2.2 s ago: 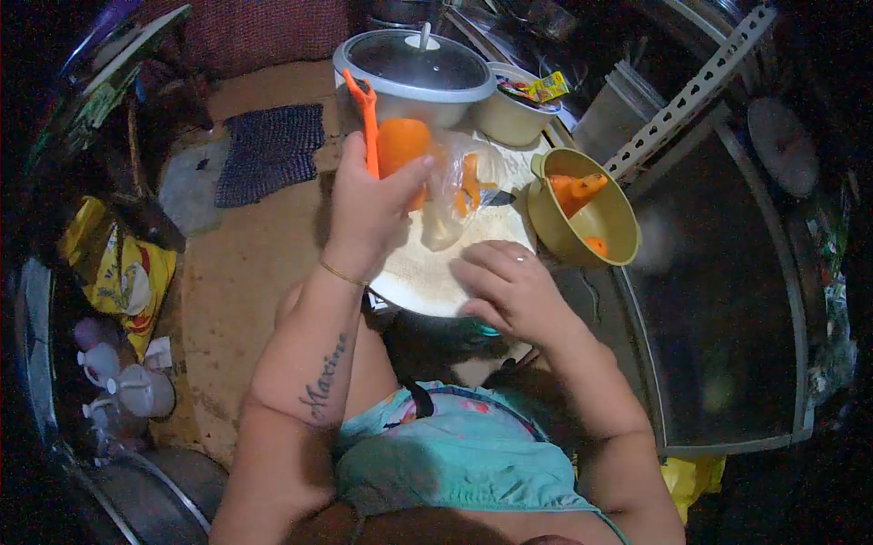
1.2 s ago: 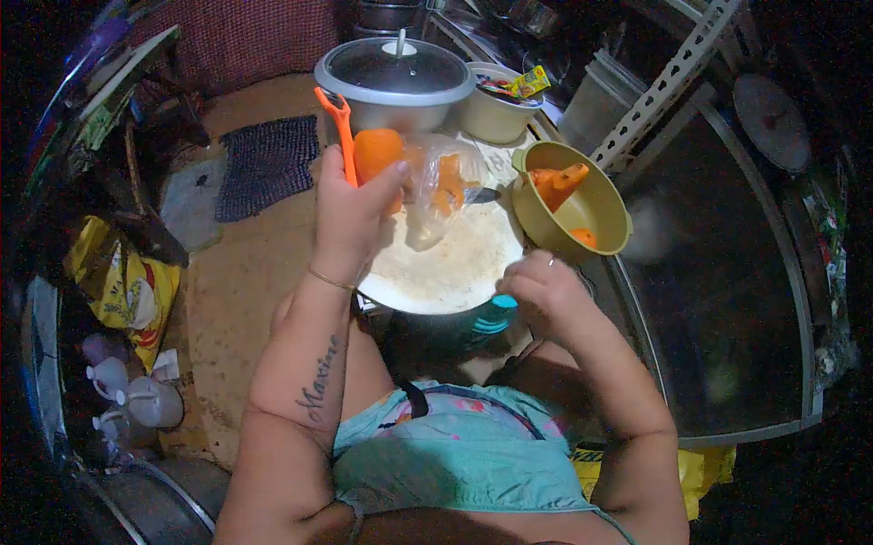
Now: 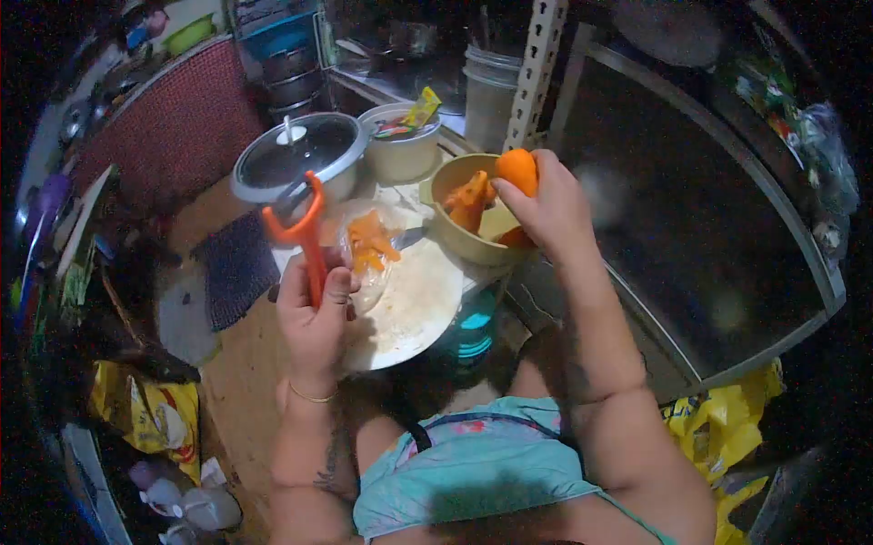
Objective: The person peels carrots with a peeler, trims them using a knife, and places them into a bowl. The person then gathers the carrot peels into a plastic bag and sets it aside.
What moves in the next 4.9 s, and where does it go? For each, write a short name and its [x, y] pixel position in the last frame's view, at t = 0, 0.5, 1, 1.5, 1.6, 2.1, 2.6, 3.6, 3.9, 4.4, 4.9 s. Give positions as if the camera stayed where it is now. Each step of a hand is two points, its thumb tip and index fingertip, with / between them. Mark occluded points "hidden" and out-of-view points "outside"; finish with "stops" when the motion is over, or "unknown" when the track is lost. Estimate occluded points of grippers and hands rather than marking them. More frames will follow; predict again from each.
orange Y-shaped peeler: [310, 248] [341, 249] [365, 235] [395, 255] [408, 253] [387, 231] [366, 238] [330, 229] [342, 230] [356, 228] [344, 235]
short peeled carrot: [517, 173] [523, 198] [528, 219] stops
thick stubby carrot: [456, 200] [459, 204] [515, 146] [449, 265] [450, 270] [443, 263] [434, 269] [430, 276] [434, 265] stops
left hand: [343, 269]/[339, 259] [365, 274]/[361, 261] [364, 266]/[362, 242] [395, 280]/[390, 249] [397, 287]/[397, 251] [372, 221]/[353, 209] [386, 239]/[373, 228] [352, 227]/[345, 225] [368, 230]/[359, 229] [370, 235]/[362, 227] [363, 234]/[353, 231]
right hand: [500, 188]/[528, 164] [468, 210]/[468, 192] [523, 154]/[508, 142] [466, 233]/[429, 242] [471, 229]/[429, 240] [449, 237]/[422, 235] [442, 235]/[412, 250] [437, 243]/[406, 254] [452, 232]/[421, 237] [439, 241]/[410, 252] [435, 242]/[411, 241]

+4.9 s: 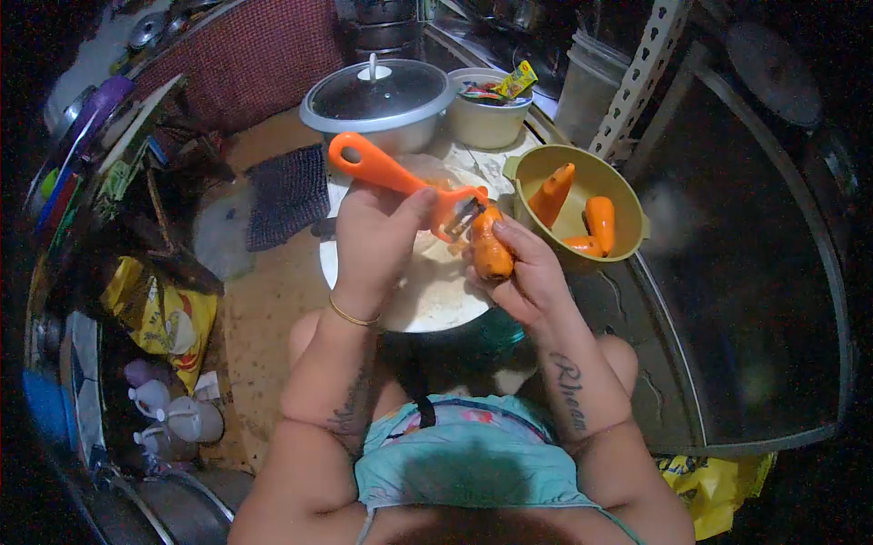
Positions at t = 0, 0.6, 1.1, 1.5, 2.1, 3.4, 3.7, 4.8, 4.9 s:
orange Y-shaped peeler: [411, 184] [450, 210] [408, 180] [434, 201] [401, 184] [456, 217] [381, 175] [442, 207] [456, 219]
left hand: [431, 188]/[421, 183] [467, 222]/[462, 207] [426, 187]/[414, 181] [446, 216]/[441, 203] [420, 189]/[411, 181] [467, 239]/[462, 213] [397, 181]/[388, 177] [453, 224]/[446, 200] [474, 242]/[469, 207]
right hand: [504, 219]/[478, 210] [504, 216]/[466, 210] [502, 218]/[470, 222] [514, 206]/[481, 208] [509, 217]/[473, 225] [500, 209]/[466, 209] [493, 223]/[463, 228] [505, 210]/[469, 206] [505, 216]/[469, 212]

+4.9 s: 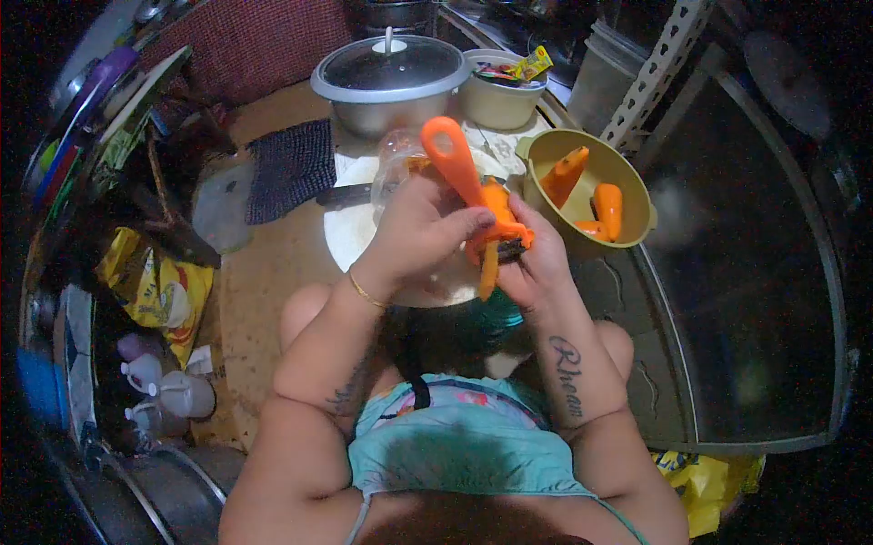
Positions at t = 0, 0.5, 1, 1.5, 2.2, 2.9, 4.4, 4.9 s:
orange Y-shaped peeler: [471, 191] [430, 160] [427, 168] [430, 160] [463, 189] [421, 157] [459, 185] [398, 146]
left hand: [487, 215]/[484, 180] [445, 178]/[436, 155] [456, 185]/[451, 162] [445, 169]/[438, 154] [481, 216]/[477, 177] [443, 167]/[432, 162] [468, 203]/[466, 164] [416, 147]/[411, 142]
right hand: [518, 193]/[482, 186] [521, 190]/[484, 191] [521, 191]/[488, 189] [502, 195]/[468, 191] [509, 188]/[473, 181] [513, 188]/[476, 193] [509, 184]/[467, 190] [502, 193]/[465, 203]

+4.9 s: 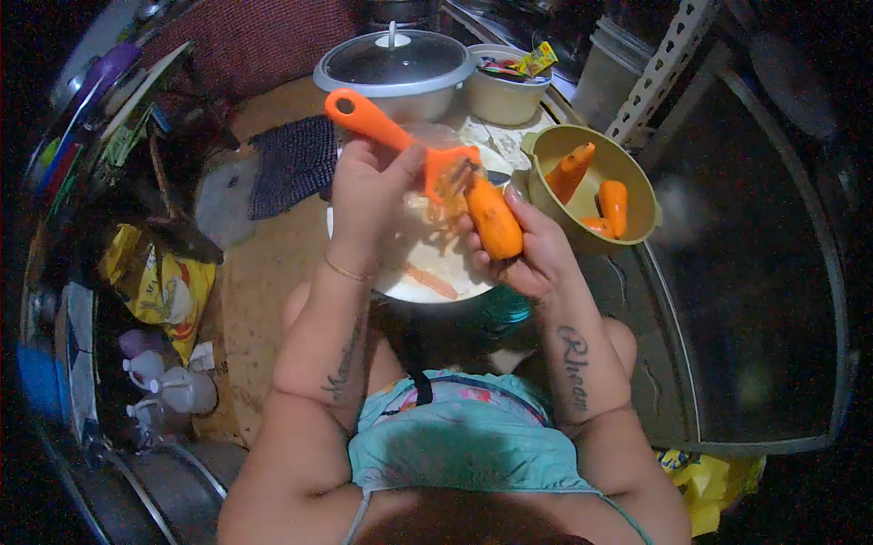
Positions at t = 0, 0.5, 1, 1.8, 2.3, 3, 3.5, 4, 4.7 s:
orange Y-shaped peeler: [402, 140] [410, 147] [429, 156] [378, 145] [374, 149] [369, 140] [385, 141] [398, 143] [396, 145]
thick stubby carrot: [492, 218] [502, 203] [489, 211] [469, 204] [474, 204] [470, 202] [474, 213] [482, 215] [485, 210]
left hand: [421, 141]/[416, 137] [429, 150]/[423, 146] [449, 165]/[429, 151] [400, 138]/[390, 135] [394, 139]/[389, 141] [385, 129]/[377, 122] [396, 129]/[407, 127] [410, 133]/[426, 132] [405, 133]/[421, 132]
right hand: [508, 188]/[470, 198] [476, 232]/[497, 189] [466, 234]/[472, 194] [455, 230]/[466, 193] [458, 238]/[462, 196] [461, 226]/[453, 189] [485, 200]/[458, 182] [502, 184]/[460, 189] [499, 180]/[454, 195]

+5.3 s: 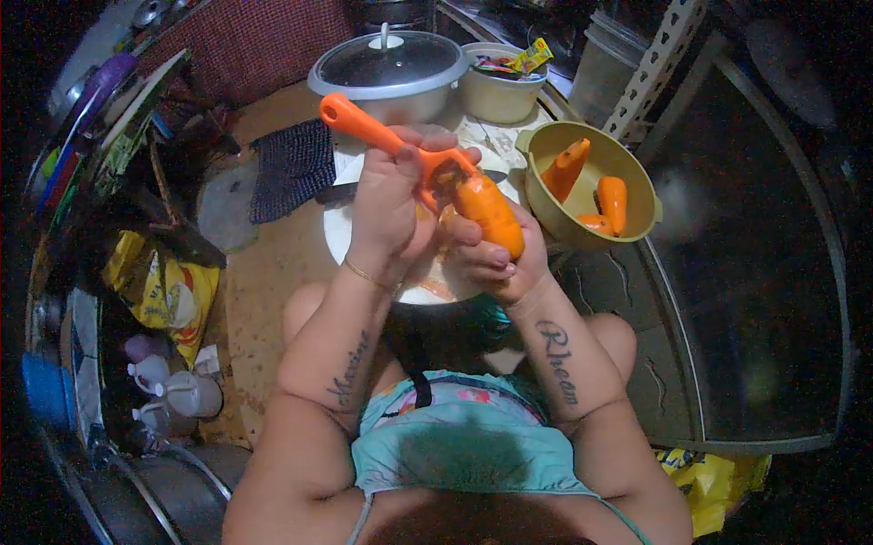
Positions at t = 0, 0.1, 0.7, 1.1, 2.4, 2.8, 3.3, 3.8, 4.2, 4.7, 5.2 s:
orange Y-shaped peeler: [396, 144] [386, 146] [398, 150] [397, 149] [367, 148] [336, 140] [349, 139] [401, 215] stops
thick stubby carrot: [488, 215] [479, 220] [474, 203] [475, 207] [444, 224] [444, 224] [437, 214] [461, 211] [380, 173] [393, 167] [458, 196]
black-handled kitchen knife: [338, 193] [338, 193] [338, 193] [338, 193] hidden hidden hidden hidden hidden [299, 214] [197, 153]
left hand: [403, 142]/[422, 138] [393, 136]/[409, 133] [420, 150]/[420, 141] [421, 154]/[410, 140] [344, 146]/[343, 126] [297, 136]/[310, 125] [320, 140]/[328, 126] [359, 166]/[348, 150] [367, 201]/[363, 186] [266, 237]/[274, 209] [254, 199]/[255, 166]
right hand: [500, 185]/[458, 183] [489, 193]/[446, 197] [498, 181]/[481, 161] [461, 216]/[473, 182] [436, 150]/[437, 148] [448, 181]/[451, 169] [427, 230]/[425, 191] [445, 242]/[453, 185] [362, 199]/[370, 151] [370, 188]/[378, 156] [428, 226]/[452, 162]

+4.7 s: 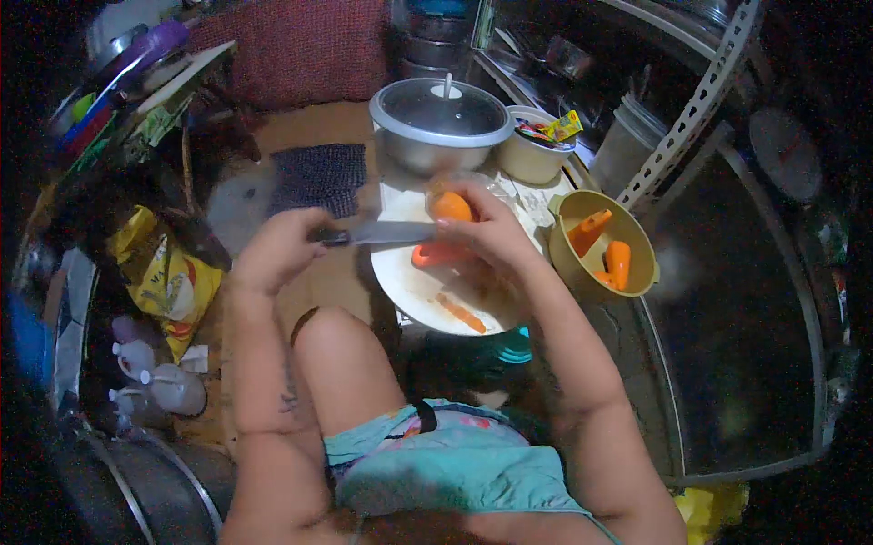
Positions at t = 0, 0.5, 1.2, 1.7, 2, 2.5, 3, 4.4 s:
thick stubby carrot: [452, 210] [505, 244] [538, 251] [544, 255] [544, 259] [556, 263] [567, 268] [521, 269]
black-handled kitchen knife: [366, 234] [308, 152] [552, 270] [552, 278] [566, 271] [584, 238] [544, 219] [484, 207]
left hand: [316, 249]/[329, 224] [337, 210]/[338, 179] [562, 304]/[536, 225] [567, 305]/[534, 233] [575, 289]/[546, 247] [578, 259]/[546, 256] [545, 210]/[534, 222] [480, 228]/[473, 191]
right hand: [437, 225]/[441, 197] [482, 266]/[506, 215] [522, 269]/[530, 237] [526, 276]/[546, 244] [534, 288]/[553, 252] [530, 292]/[552, 260] [544, 277]/[579, 245] [546, 261]/[529, 229]

